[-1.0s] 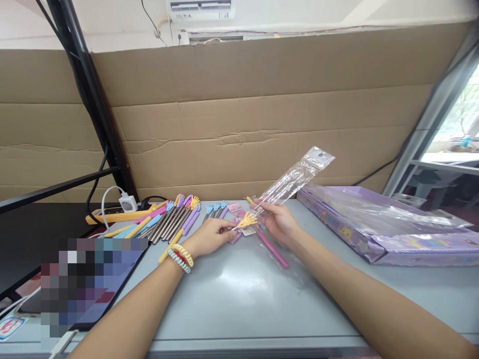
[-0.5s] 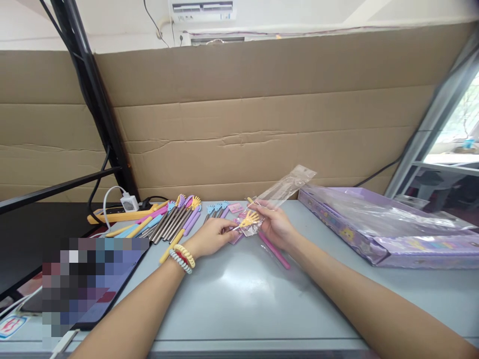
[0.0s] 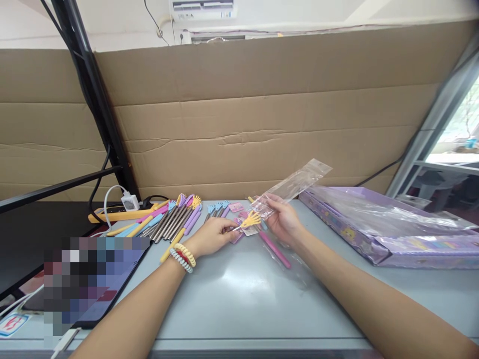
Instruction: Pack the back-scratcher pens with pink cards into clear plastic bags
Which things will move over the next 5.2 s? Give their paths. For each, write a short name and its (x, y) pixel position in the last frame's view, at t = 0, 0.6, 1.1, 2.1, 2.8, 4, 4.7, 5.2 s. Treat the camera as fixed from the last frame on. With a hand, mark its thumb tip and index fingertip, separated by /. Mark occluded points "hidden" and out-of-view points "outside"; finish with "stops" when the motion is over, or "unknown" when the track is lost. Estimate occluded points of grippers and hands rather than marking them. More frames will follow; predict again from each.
yellow back-scratcher pen: (236, 228) (236, 229) (235, 231) (240, 222) (243, 219) (250, 211) (255, 206) (258, 206)
clear plastic bag: (289, 188) (288, 189) (282, 186) (285, 187) (289, 187) (286, 188) (278, 190) (278, 189)
left hand: (241, 233)/(240, 239) (242, 233)/(242, 238) (243, 234)/(240, 241) (239, 231)/(235, 239) (240, 220)/(237, 224) (240, 225)/(239, 225) (239, 226)/(240, 226) (242, 232)/(247, 222)
right hand: (265, 200)/(267, 197) (269, 199)/(270, 195) (259, 203)/(257, 202) (258, 202)/(261, 205) (262, 200)/(262, 199) (254, 204)/(251, 207) (247, 210)/(244, 215) (252, 206)/(247, 212)

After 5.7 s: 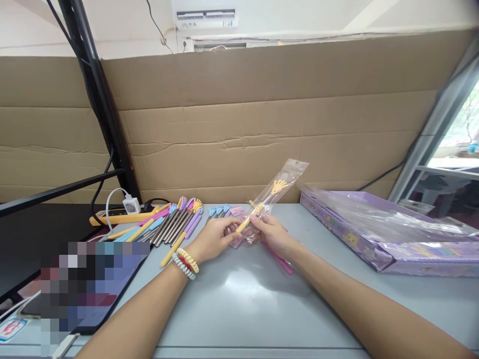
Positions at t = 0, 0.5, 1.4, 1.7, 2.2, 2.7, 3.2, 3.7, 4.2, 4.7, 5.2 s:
yellow back-scratcher pen: (259, 207) (260, 206) (249, 215) (247, 216) (245, 217) (238, 223) (237, 225) (223, 214) stops
clear plastic bag: (272, 194) (269, 194) (253, 201) (251, 203) (243, 202) (232, 206) (228, 208) (213, 201) (215, 205) (217, 208) (218, 209)
left hand: (242, 234)/(245, 229) (243, 240)/(240, 240) (246, 234)/(237, 243) (245, 234)/(236, 244) (241, 222)/(238, 228) (241, 222)/(236, 234) (245, 230)/(238, 236) (227, 209)/(220, 218) (228, 210)/(221, 220) (230, 213)/(222, 224) (233, 214)/(225, 225)
right hand: (249, 216)/(241, 221) (244, 223)/(241, 233) (240, 239)/(239, 244) (239, 240)/(238, 245) (243, 242)/(244, 246) (242, 251)/(243, 254) (241, 254)/(243, 258) (239, 251)/(239, 246) (238, 254)/(242, 252) (238, 259)/(244, 255) (239, 261)/(242, 256)

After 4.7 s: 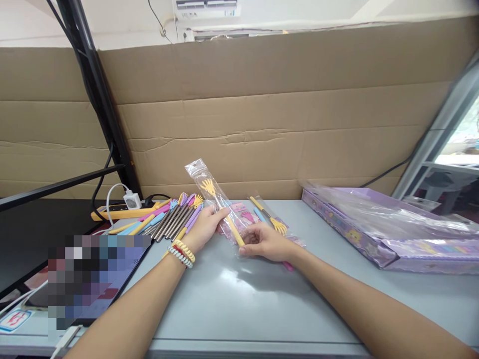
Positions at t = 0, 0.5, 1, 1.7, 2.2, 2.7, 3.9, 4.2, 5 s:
clear plastic bag: (218, 203) (219, 205) (220, 204) (224, 206) (222, 204) (223, 204) (228, 209) stops
left hand: (231, 209)/(223, 220) (234, 210)/(226, 221) (235, 209)/(229, 219) (239, 215)/(234, 223) (237, 211)/(231, 221) (238, 212)/(233, 220) (243, 219)/(235, 226) (240, 217)/(234, 224) (238, 215)/(233, 221)
right hand: (239, 254)/(245, 251) (240, 257)/(242, 251) (239, 254)/(247, 243) (238, 248)/(235, 227) (241, 243)/(235, 230) (243, 241)/(236, 228) (244, 248)/(236, 244) (245, 244)/(238, 241) (246, 233)/(244, 234)

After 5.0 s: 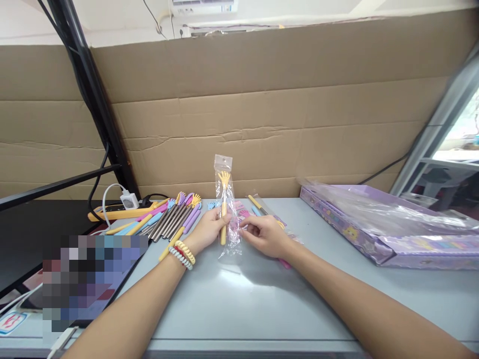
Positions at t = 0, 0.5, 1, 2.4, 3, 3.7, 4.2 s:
yellow back-scratcher pen: (224, 207) (219, 203) (220, 196) (214, 201) (223, 204) (217, 202) (206, 192)
clear plastic bag: (226, 204) (222, 201) (222, 185) (213, 195) (219, 194) (210, 192) (197, 181)
left hand: (235, 214)/(230, 220) (231, 211)/(225, 216) (223, 212)/(221, 216) (226, 206)/(222, 211) (236, 213)/(230, 214) (246, 236)/(230, 211) (228, 219)/(217, 202)
right hand: (243, 232)/(241, 233) (257, 215)/(257, 221) (288, 204)/(291, 199) (251, 227)/(247, 202) (239, 234)/(239, 241) (242, 228)/(250, 235) (244, 225)/(242, 210)

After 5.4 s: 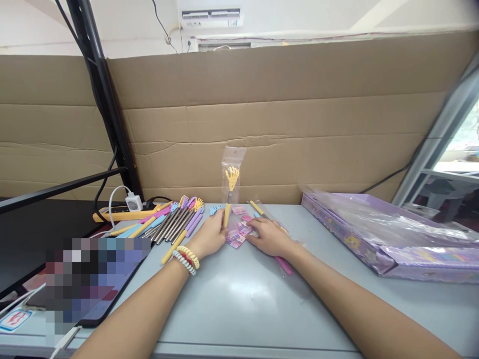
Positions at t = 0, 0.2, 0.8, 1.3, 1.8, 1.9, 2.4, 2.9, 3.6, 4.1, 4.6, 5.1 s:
yellow back-scratcher pen: (229, 200) (228, 198) (233, 201) (234, 201) (237, 204) (237, 204) (238, 204) (236, 202) (231, 201) (231, 202) (228, 197) (231, 211)
clear plastic bag: (231, 187) (231, 186) (237, 189) (239, 188) (242, 191) (243, 191) (243, 191) (241, 190) (236, 189) (237, 189) (233, 184) (244, 207)
small pink card: hidden hidden hidden hidden hidden hidden hidden hidden (252, 225) (250, 228) (257, 220) (263, 212)
left hand: (226, 230)/(229, 222) (224, 227)/(228, 218) (224, 229)/(230, 221) (225, 229)/(231, 221) (226, 230)/(232, 222) (227, 230)/(232, 224) (227, 231)/(231, 226) (225, 229)/(230, 224) (220, 228)/(226, 222) (220, 228)/(226, 221) (219, 226)/(223, 217) (213, 220)/(213, 225)
right hand: (247, 234)/(246, 227) (252, 234)/(254, 233) (249, 239)/(243, 234) (247, 240)/(240, 237) (245, 241)/(242, 240) (245, 241)/(242, 240) (245, 239)/(243, 235) (246, 241)/(246, 233) (257, 241)/(256, 247) (252, 239)/(251, 244) unknown

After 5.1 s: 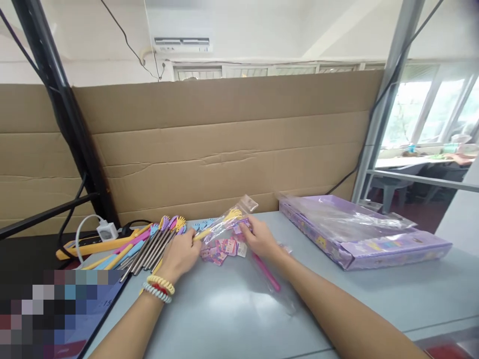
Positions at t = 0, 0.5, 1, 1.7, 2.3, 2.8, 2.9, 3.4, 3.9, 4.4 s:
yellow back-scratcher pen: (213, 227) (205, 229) (206, 234) (209, 234) (208, 233) (213, 231) (213, 231) (210, 231) (206, 233) (206, 235)
clear plastic bag: (225, 221) (217, 223) (219, 228) (223, 229) (223, 228) (227, 225) (227, 225) (223, 225) (218, 227) (219, 230)
small pink card: (243, 224) (245, 219) (246, 223) (254, 219) (256, 216) (255, 213) (253, 213) (248, 216) (241, 218) (242, 222)
left hand: (195, 240)/(196, 244) (191, 229)/(184, 242) (194, 230)/(185, 238) (195, 230)/(186, 239) (194, 229)/(187, 240) (198, 228)/(191, 241) (197, 228)/(191, 242) (194, 228)/(188, 242) stops
right hand: (241, 224)/(242, 230) (243, 221)/(245, 224) (245, 227)/(250, 232) (255, 219)/(259, 219) (254, 214)/(254, 216) (253, 210)/(260, 213) (252, 211)/(260, 212) (251, 216)/(247, 217) (247, 218)/(248, 219) (246, 217)/(242, 225)

